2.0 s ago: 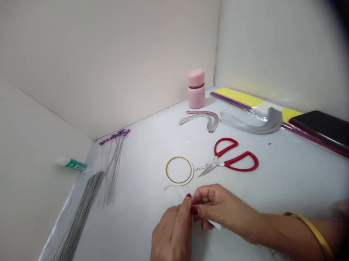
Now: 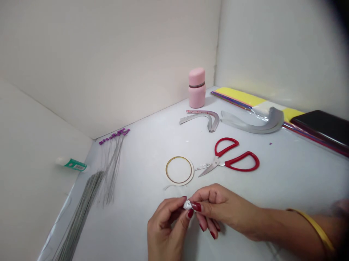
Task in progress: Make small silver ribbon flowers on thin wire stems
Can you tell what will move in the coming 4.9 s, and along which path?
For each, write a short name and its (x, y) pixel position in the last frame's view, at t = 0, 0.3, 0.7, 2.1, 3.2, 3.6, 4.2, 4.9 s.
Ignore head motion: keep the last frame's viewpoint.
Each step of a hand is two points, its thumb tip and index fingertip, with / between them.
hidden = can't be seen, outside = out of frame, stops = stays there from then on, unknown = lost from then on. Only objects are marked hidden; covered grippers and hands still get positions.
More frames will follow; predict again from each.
right hand: (192, 206)/(193, 217) (191, 213)/(199, 223) (191, 206)/(193, 216) (193, 206)/(198, 218) (189, 207)/(195, 215) (191, 203)/(192, 209) (190, 205)/(196, 215) (190, 207)/(196, 216)

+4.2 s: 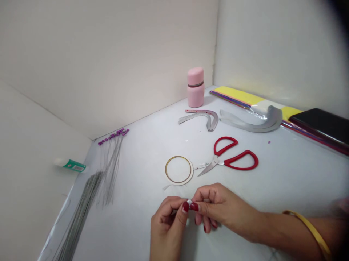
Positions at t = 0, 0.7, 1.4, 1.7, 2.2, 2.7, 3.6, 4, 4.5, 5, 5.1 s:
left hand: (188, 205)/(191, 205) (188, 205)/(191, 204) (185, 211)/(192, 201) (183, 205)/(187, 197) (190, 207)/(189, 206) (186, 202)/(184, 203) (188, 203)/(185, 200) (187, 203)/(187, 198) (192, 207)/(186, 200) stops

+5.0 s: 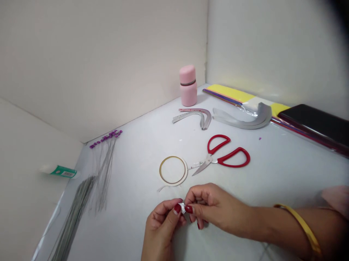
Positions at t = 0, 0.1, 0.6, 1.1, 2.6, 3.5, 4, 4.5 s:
small silver ribbon flower: (182, 207) (182, 208) (181, 206) (179, 204) (182, 205) (183, 208) (186, 213) (183, 207)
left hand: (182, 205)/(181, 203) (183, 206)/(181, 203) (185, 207)/(180, 203) (181, 204)/(175, 201) (183, 211)/(179, 203) (184, 215)/(185, 207) (188, 219)/(189, 209) (184, 211)/(183, 204)

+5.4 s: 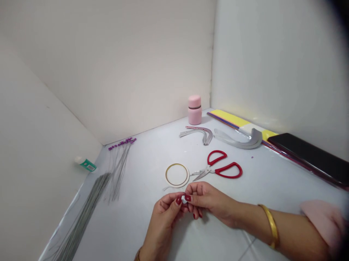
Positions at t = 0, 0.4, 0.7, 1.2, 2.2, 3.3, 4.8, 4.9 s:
right hand: (185, 199)/(188, 203) (183, 199)/(186, 200) (184, 195)/(188, 199) stops

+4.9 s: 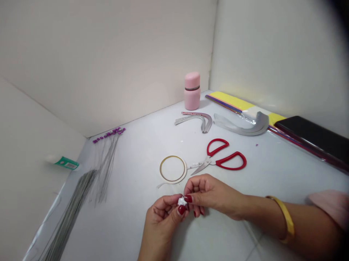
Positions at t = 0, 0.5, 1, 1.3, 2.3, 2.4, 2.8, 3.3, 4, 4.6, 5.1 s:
left hand: (185, 206)/(182, 199) (184, 205)/(185, 198) (180, 205)/(184, 202) (181, 208)/(187, 201) (180, 208)/(186, 204) (179, 207)/(184, 203) (182, 208)/(186, 206) (182, 209)/(184, 200) (179, 209)/(186, 202) (179, 201)/(186, 199) (181, 209)/(184, 200)
right hand: (184, 199)/(188, 201) (184, 202)/(190, 206) (183, 203)/(186, 207) (183, 205)/(186, 208) (184, 204)/(188, 211) (184, 198)/(188, 212) (183, 199)/(191, 214) (184, 198)/(188, 211) (183, 200)/(192, 215) (182, 194)/(188, 212) (183, 197)/(190, 212)

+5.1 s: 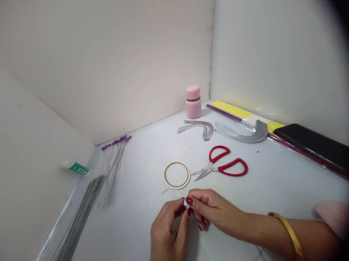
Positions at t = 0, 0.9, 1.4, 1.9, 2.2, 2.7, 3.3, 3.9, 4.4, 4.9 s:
left hand: (185, 212)/(188, 203) (185, 213)/(193, 204) (185, 210)/(188, 200) (184, 212)/(192, 206) (184, 212)/(192, 207) (185, 206)/(192, 207) (184, 212)/(192, 206) (186, 208)/(194, 208) (187, 206)/(190, 203) (184, 210)/(192, 203)

